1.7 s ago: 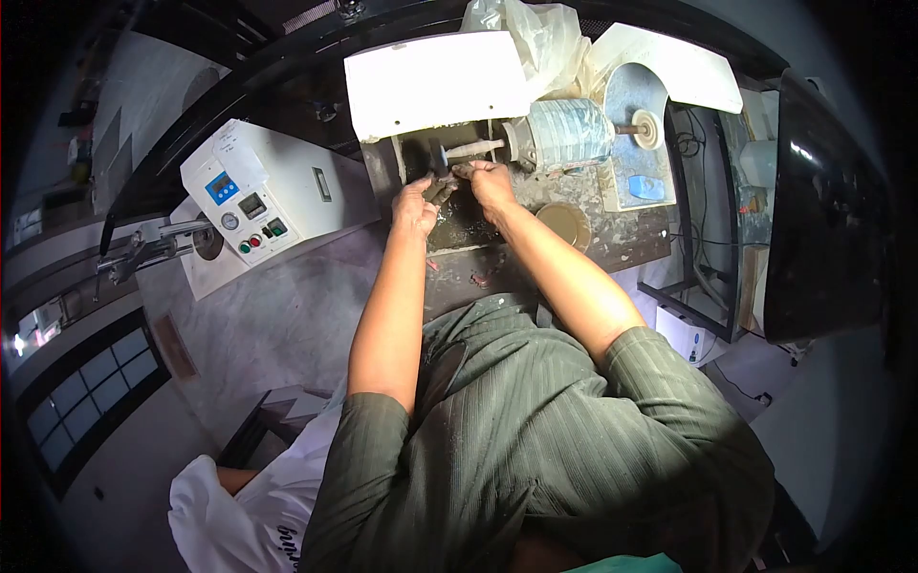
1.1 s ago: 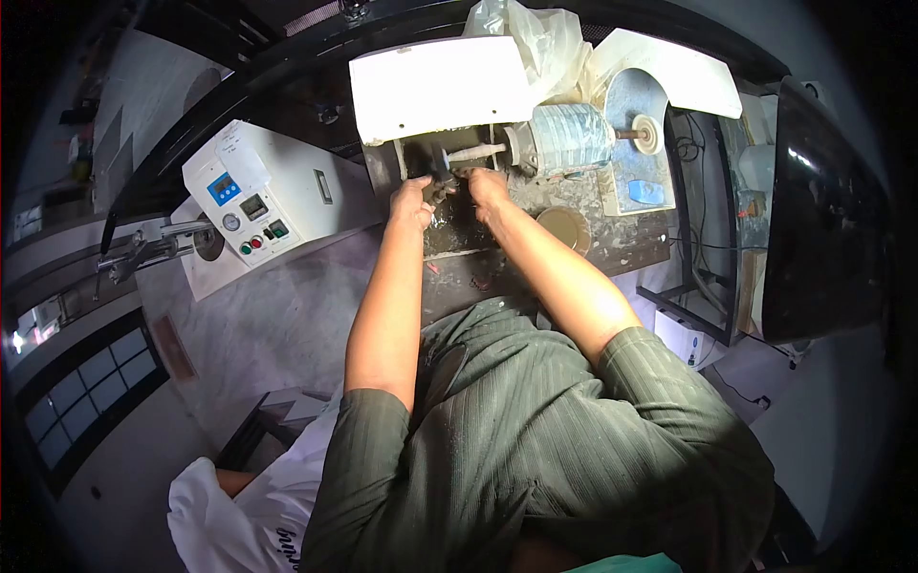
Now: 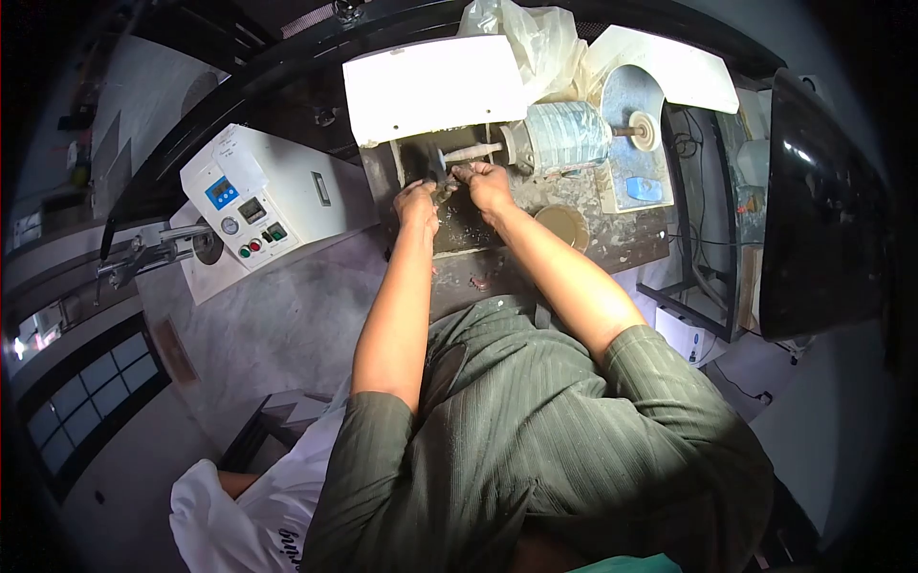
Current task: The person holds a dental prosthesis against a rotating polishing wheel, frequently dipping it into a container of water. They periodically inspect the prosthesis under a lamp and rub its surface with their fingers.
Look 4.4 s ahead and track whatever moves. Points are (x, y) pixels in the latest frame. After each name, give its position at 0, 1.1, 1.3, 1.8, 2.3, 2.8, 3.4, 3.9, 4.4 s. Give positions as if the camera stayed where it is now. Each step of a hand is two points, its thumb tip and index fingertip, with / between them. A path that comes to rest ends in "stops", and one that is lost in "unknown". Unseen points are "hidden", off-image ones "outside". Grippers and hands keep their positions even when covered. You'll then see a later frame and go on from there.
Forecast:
right hand: (454, 170)/(452, 174) (465, 194)/(470, 183) (464, 190)/(470, 181) (457, 176)/(461, 177) (450, 169)/(452, 175) (451, 176)/(450, 178) stops

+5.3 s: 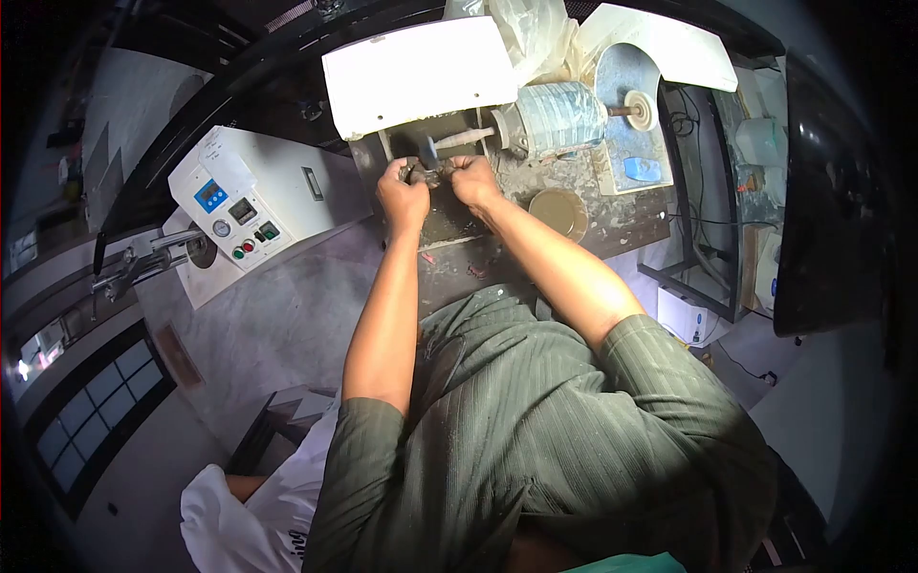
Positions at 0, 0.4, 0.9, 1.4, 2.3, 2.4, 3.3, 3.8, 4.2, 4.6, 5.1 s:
left hand: (415, 172)/(412, 162) (419, 181)/(417, 170) (415, 189)/(410, 176) (418, 179)/(416, 166) (417, 188)/(413, 176) (419, 189)/(414, 177) (426, 188)/(414, 178) (417, 180)/(414, 169) (413, 173)/(413, 161) (410, 198)/(410, 182) (417, 191)/(419, 174)
right hand: (443, 171)/(437, 171) (438, 175)/(437, 177) (435, 175)/(433, 177) (437, 171)/(435, 172) (438, 175)/(434, 175) (438, 174)/(435, 175) (441, 174)/(439, 174) (439, 173)/(436, 173) (439, 165)/(437, 167) (453, 236)/(459, 222) (454, 186)/(444, 171)

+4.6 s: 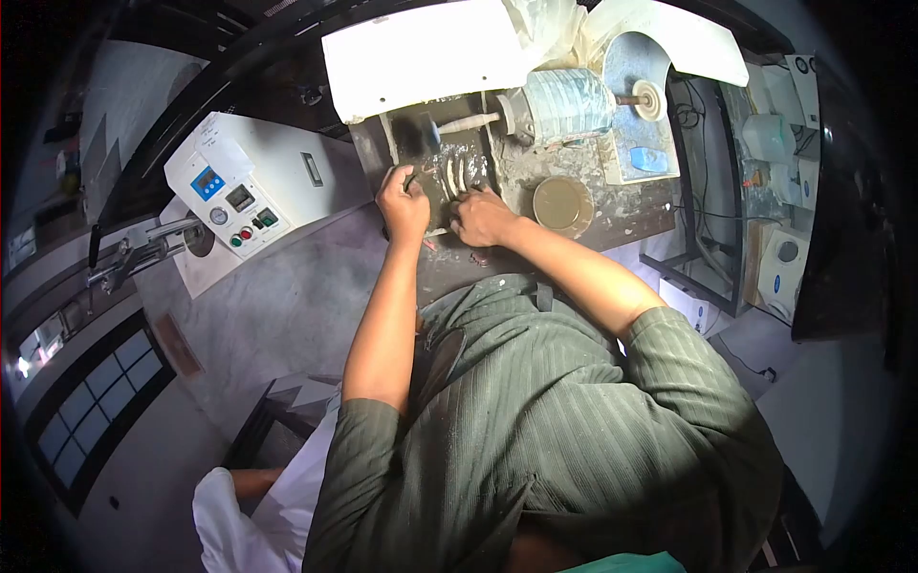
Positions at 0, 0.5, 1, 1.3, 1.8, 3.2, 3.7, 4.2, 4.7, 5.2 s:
pink dental prosthesis coated in polishing slurry: (426, 172) (439, 163) (436, 157) (436, 156) (436, 165) (426, 167) (436, 160) (425, 157) (434, 157) (439, 155)
left hand: (412, 184)/(412, 168) (419, 177)/(422, 159) (415, 157)/(413, 145) (413, 160)/(411, 145) (424, 176)/(424, 162) (413, 176)/(418, 164) (418, 171)/(418, 154) (417, 160)/(415, 147) (424, 160)/(422, 149) (422, 151)/(419, 145)
right hand: (456, 223)/(462, 209) (458, 172)/(448, 156) (444, 154)/(442, 150) (443, 151)/(438, 151) (458, 186)/(449, 164) (444, 217)/(456, 214) (448, 166)/(451, 160) (442, 156)/(443, 153) (448, 154)/(448, 155) (451, 145)/(454, 154)

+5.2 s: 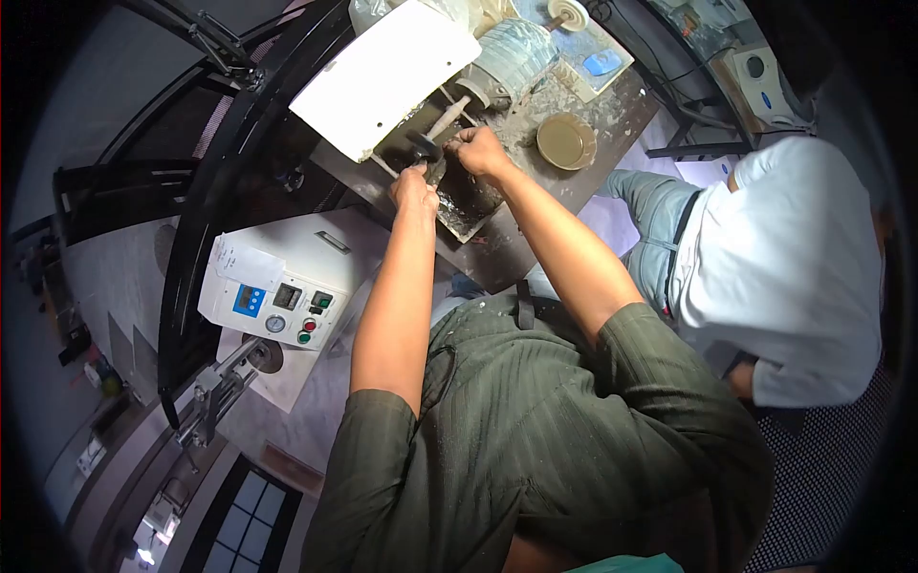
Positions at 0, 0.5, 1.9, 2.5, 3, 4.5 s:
pink dental prosthesis coated in polishing slurry: (439, 160) (435, 180) (461, 220) (457, 222) (458, 231) (446, 199)
left hand: (422, 165)/(416, 163) (427, 186)/(421, 178) (461, 220)/(459, 210) (458, 228)/(453, 217) (456, 234)/(452, 221) (449, 201)/(445, 196)
right hand: (444, 145)/(451, 151) (461, 171)/(463, 166) (538, 205)/(535, 198) (490, 255)/(490, 249) (499, 241)/(503, 238) (485, 191)/(474, 187)

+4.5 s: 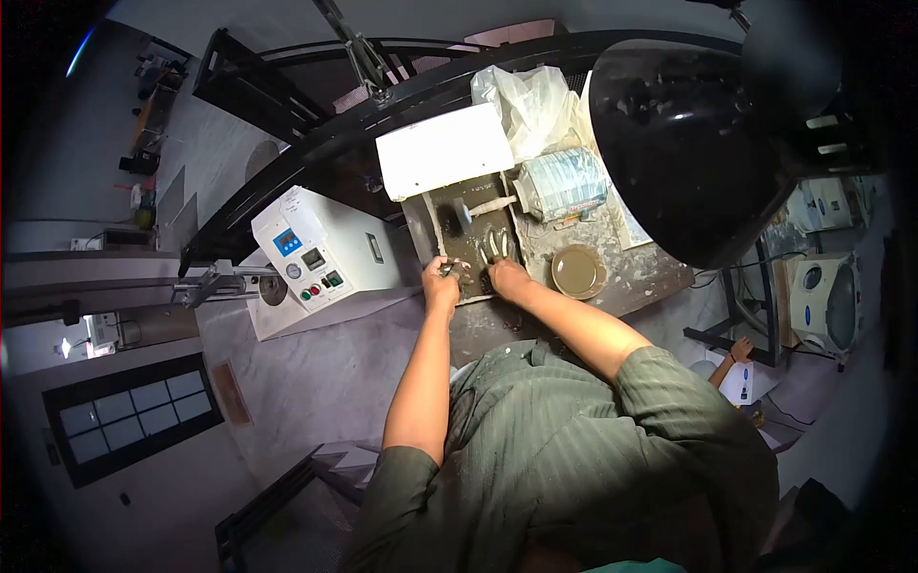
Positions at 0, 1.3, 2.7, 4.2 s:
pink dental prosthesis coated in polishing slurry: (458, 265) (473, 254) (459, 246) (471, 238)
left hand: (459, 267)/(458, 262) (468, 262)/(469, 249) (450, 255)/(451, 246) (462, 245)/(462, 237)
right hand: (495, 278)/(490, 270) (489, 253)/(487, 247) (474, 283)/(475, 259) (485, 236)/(483, 232)

